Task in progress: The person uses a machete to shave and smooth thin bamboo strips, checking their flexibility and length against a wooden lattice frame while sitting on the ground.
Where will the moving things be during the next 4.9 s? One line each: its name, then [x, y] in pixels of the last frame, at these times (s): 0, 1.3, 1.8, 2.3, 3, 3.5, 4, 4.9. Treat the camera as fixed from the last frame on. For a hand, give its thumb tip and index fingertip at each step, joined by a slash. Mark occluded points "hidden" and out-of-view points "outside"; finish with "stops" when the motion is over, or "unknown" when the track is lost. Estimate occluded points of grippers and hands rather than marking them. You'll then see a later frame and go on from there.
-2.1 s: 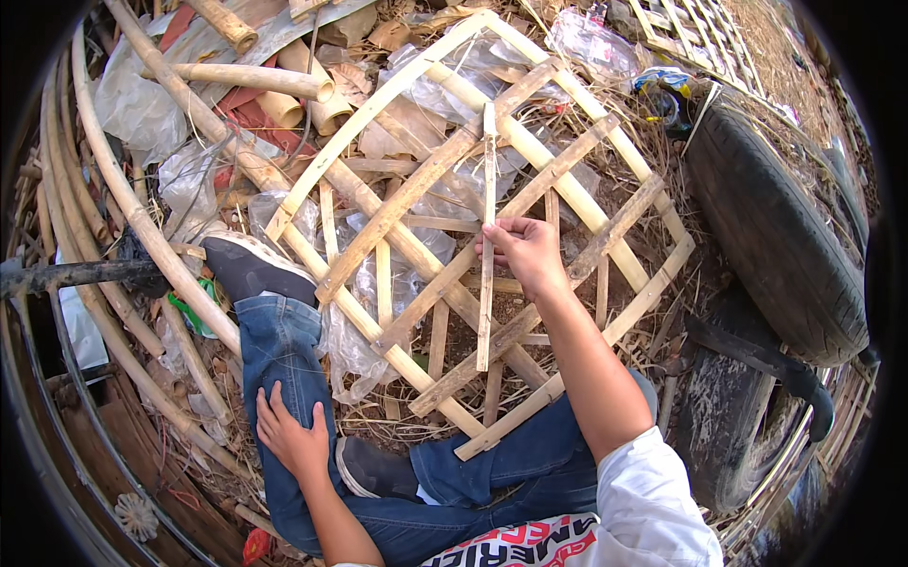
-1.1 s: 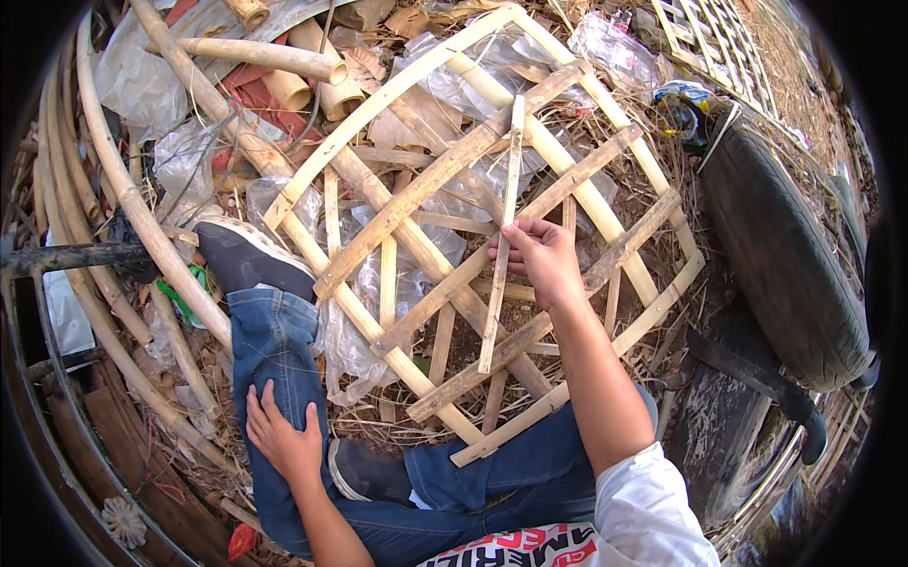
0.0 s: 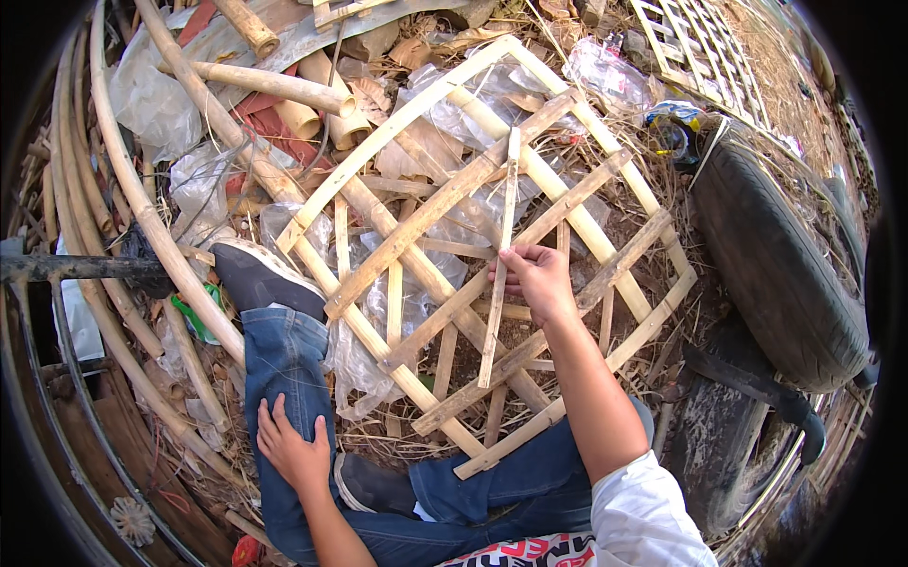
thin bamboo strip: [504, 257] [642, 393] [712, 501] [709, 506] [692, 505] [681, 506] [711, 472] [720, 454]
black-handled machete: [753, 384] [753, 384] [753, 384] [753, 384] [766, 380] [792, 510] [727, 461] [718, 447]
left hand: [317, 422]/[279, 399] [545, 497]/[530, 461] [680, 533]/[672, 518] [691, 524]/[688, 505] [665, 522]/[662, 504] [664, 521]/[662, 503] [703, 481]/[701, 470] [712, 461]/[712, 451]
right hand: [504, 250]/[499, 255] [614, 441]/[595, 422] [682, 512]/[687, 500] [760, 476]/[769, 465] [787, 406]/[802, 368] unknown

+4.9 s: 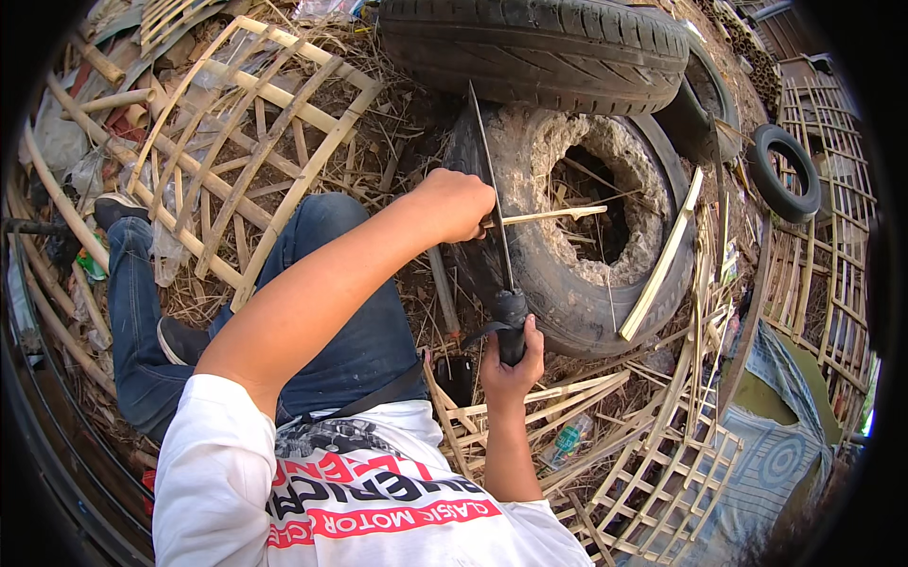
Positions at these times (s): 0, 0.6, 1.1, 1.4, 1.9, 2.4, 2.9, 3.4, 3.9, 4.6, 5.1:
thin bamboo strip: [485, 223] [485, 224] [482, 225] [482, 226] [474, 228] [474, 237] [486, 232] [486, 231] [482, 230] [480, 227] [495, 214]
black-handled machete: [498, 227] [492, 223] [499, 217] [501, 215] [505, 217] [507, 224] [503, 217] [503, 209] [505, 209] [510, 208] [524, 210]
left hand: [476, 232]/[471, 222] [476, 234]/[461, 219] [483, 237]/[468, 223] [483, 238]/[467, 224] [412, 223]/[414, 162] [378, 276]/[374, 244] [378, 260]/[374, 250] [381, 262]/[379, 251] [381, 259]/[379, 251] [388, 256]/[383, 247] [402, 244]/[396, 237]
right hand: [496, 331]/[532, 314] [491, 326]/[530, 304] [483, 318]/[518, 306] [479, 315]/[516, 304] [485, 314]/[518, 310] [489, 318]/[515, 318] [489, 312]/[517, 309] [486, 302]/[516, 305] [491, 302]/[518, 304] [494, 299]/[518, 304] [508, 303]/[531, 308]

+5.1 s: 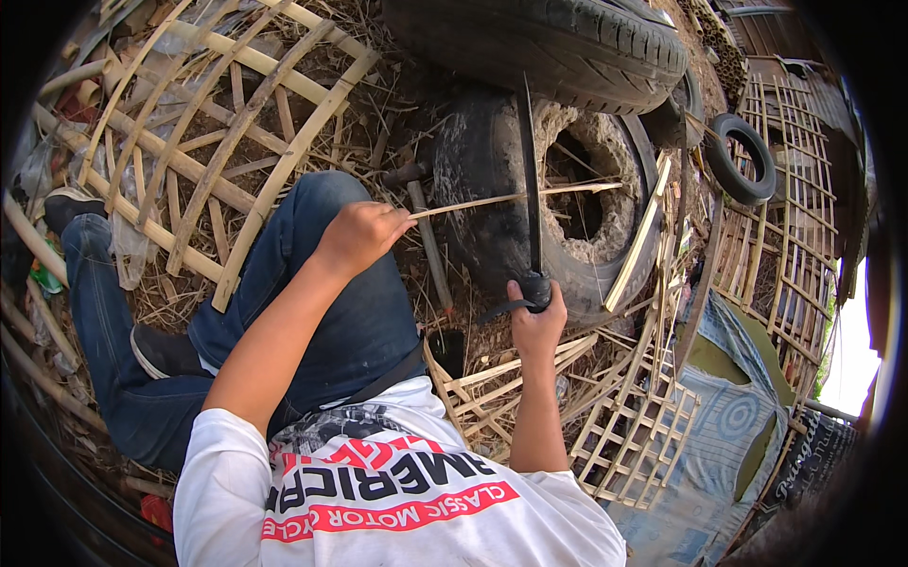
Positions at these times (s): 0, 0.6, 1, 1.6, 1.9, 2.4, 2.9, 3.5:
thin bamboo strip: [505, 198] [505, 202] [503, 206] [505, 209] [500, 220] [510, 205] [506, 208] [500, 206]
black-handled machete: [532, 196] [539, 199] [529, 204] [533, 206] [528, 215] [543, 199] [536, 204] [532, 202]
right hand: [513, 282]/[531, 284] [519, 289]/[537, 291] [510, 291]/[529, 294] [516, 298]/[533, 303] [507, 299]/[529, 303] [535, 292]/[541, 303] [527, 288]/[536, 301] [524, 285]/[538, 296]

